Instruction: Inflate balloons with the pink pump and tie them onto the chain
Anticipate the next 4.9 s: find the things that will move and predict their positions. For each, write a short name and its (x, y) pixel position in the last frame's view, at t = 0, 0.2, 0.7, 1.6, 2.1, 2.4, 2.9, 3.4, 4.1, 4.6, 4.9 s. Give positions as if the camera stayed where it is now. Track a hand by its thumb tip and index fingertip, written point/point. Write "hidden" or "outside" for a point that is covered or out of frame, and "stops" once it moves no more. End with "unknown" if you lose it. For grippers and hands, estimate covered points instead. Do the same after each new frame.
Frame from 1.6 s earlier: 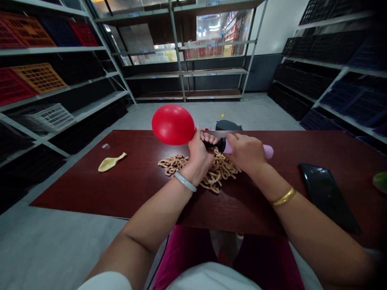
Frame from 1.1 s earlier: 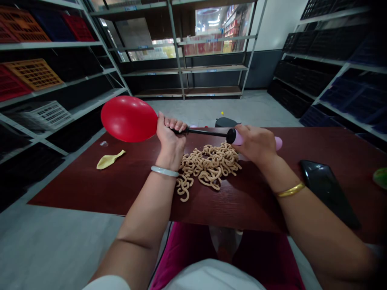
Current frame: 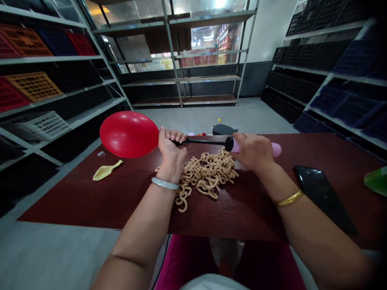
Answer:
red balloon: (129, 135) (148, 136) (150, 132) (159, 135) (118, 130) (150, 137) (151, 133) (140, 135) (122, 133) (146, 135) (154, 134)
pink hand pump: (241, 145) (235, 151) (229, 152) (231, 154) (240, 145) (238, 149) (229, 152) (239, 147) (236, 148) (237, 150) (231, 155)
left hand: (164, 124)/(169, 138) (182, 129)/(187, 144) (181, 129)/(185, 142) (193, 134)/(199, 148) (161, 124)/(165, 137) (186, 132)/(190, 144) (185, 131)/(187, 143) (180, 130)/(183, 143) (167, 127)/(170, 139) (185, 131)/(188, 144) (193, 134)/(197, 147)
right hand: (231, 148)/(233, 138) (226, 152)/(227, 142) (222, 156)/(224, 145) (221, 157)/(223, 148) (231, 148)/(234, 136) (228, 151)/(228, 141) (222, 155)/(225, 146) (228, 150)/(231, 140) (227, 151)/(229, 141) (226, 152)/(227, 143) (220, 157)/(222, 150)

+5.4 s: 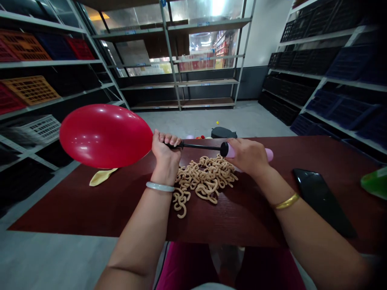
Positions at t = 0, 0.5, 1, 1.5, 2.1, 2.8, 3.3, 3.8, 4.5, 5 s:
red balloon: (106, 136) (142, 134) (109, 141) (150, 144) (111, 133) (144, 133) (99, 134) (143, 139) (96, 134) (140, 135)
pink hand pump: (235, 151) (231, 159) (236, 149) (238, 153) (239, 148) (235, 156) (237, 147) (234, 155) (236, 149) (233, 156)
left hand: (157, 129)/(161, 141) (187, 136)/(194, 150) (160, 130)/(164, 142) (190, 140)/(193, 151) (164, 128)/(166, 141) (192, 137)/(197, 151) (158, 125)/(162, 140) (191, 136)/(195, 150) (158, 127)/(161, 141) (191, 136)/(197, 150)
right hand: (227, 154)/(228, 142) (218, 160)/(220, 153) (225, 154)/(229, 143) (226, 156)/(225, 150) (226, 153)/(229, 144) (220, 159)/(223, 152) (227, 152)/(230, 141) (223, 157)/(225, 148) (226, 154)/(230, 143) (221, 158)/(223, 150)

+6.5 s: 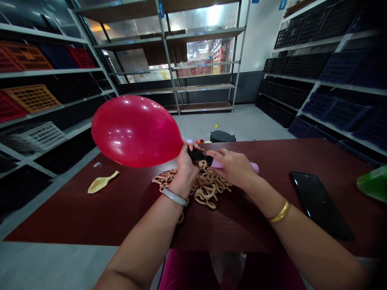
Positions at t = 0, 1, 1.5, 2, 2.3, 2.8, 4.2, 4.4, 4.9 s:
red balloon: (137, 131) (225, 104) (233, 101) (234, 105) (224, 111) (196, 118) (244, 125) (233, 125) (209, 76)
pink hand pump: (224, 164) (270, 167) stops
beige link chain: (206, 184) (206, 184) (206, 184) (206, 184) (206, 184) (208, 184) (216, 179) (211, 181) (216, 185)
left hand: (185, 140)/(191, 150) (221, 157)/(215, 161) (224, 164)/(223, 170) (228, 157)/(227, 163) (200, 141)/(200, 144) (194, 139)/(193, 141) (223, 153)/(218, 159) (218, 148)/(217, 153) (221, 156)/(218, 155)
right hand: (212, 168)/(208, 153) (210, 166)/(208, 160) (217, 156)/(216, 151) unknown

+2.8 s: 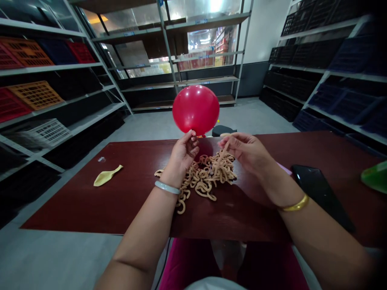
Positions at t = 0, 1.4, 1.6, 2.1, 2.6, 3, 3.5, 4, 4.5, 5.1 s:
red balloon: (196, 110) (244, 117) (233, 117) (209, 65) (213, 124) (218, 115) (211, 119) (211, 117) (213, 118) (209, 111)
beige link chain: (206, 176) (214, 171) (210, 173) (214, 177) (210, 177) (211, 177) (213, 176) (212, 177) (212, 174) (213, 174)
left hand: (194, 132)/(193, 135) (223, 146)/(219, 152) (217, 141)/(217, 146) (221, 148)/(218, 148) (217, 142)/(219, 145) (218, 144)/(222, 148) (221, 146)/(225, 147) (221, 147)/(224, 149) (221, 146)/(223, 151) (221, 147)/(225, 147)
right hand: (228, 140)/(223, 140) (234, 139)/(221, 132) (228, 139)/(226, 153) (218, 146)/(215, 147) (217, 149)/(215, 152) (220, 147)/(219, 145) (222, 145)/(223, 145) (225, 143)/(225, 146) (223, 145)/(222, 144) (226, 142)/(225, 144)

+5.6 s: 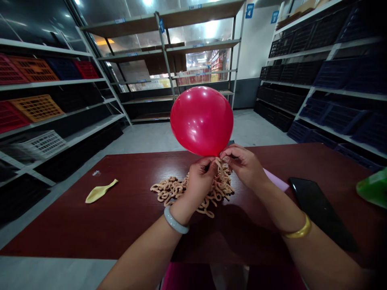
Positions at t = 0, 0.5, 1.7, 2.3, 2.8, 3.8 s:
red balloon: (201, 121) (204, 118) (200, 116) (213, 109) (210, 122) (202, 131)

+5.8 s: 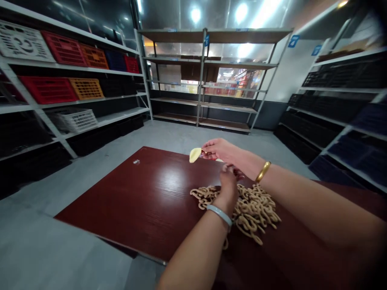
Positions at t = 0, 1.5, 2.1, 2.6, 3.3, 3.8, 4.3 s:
pink hand pump: hidden (300, 185) (293, 194) (300, 197) (327, 201) (326, 199) (329, 203)
yellow balloon: (197, 154) (234, 165) (241, 166) (253, 172) (257, 171) (259, 174) (260, 175)
left hand: (231, 162)/(234, 161) (218, 156)/(225, 160) (230, 157)/(235, 162) (243, 164)/(246, 168) (240, 160)/(250, 163) (254, 168)/(253, 169) (244, 162)/(248, 176)
right hand: (202, 151)/(203, 149) (271, 186)/(276, 170) (258, 194)/(260, 179) (260, 195)/(262, 179) (261, 196)/(261, 179) (264, 196)/(265, 179) (260, 199)/(260, 181)

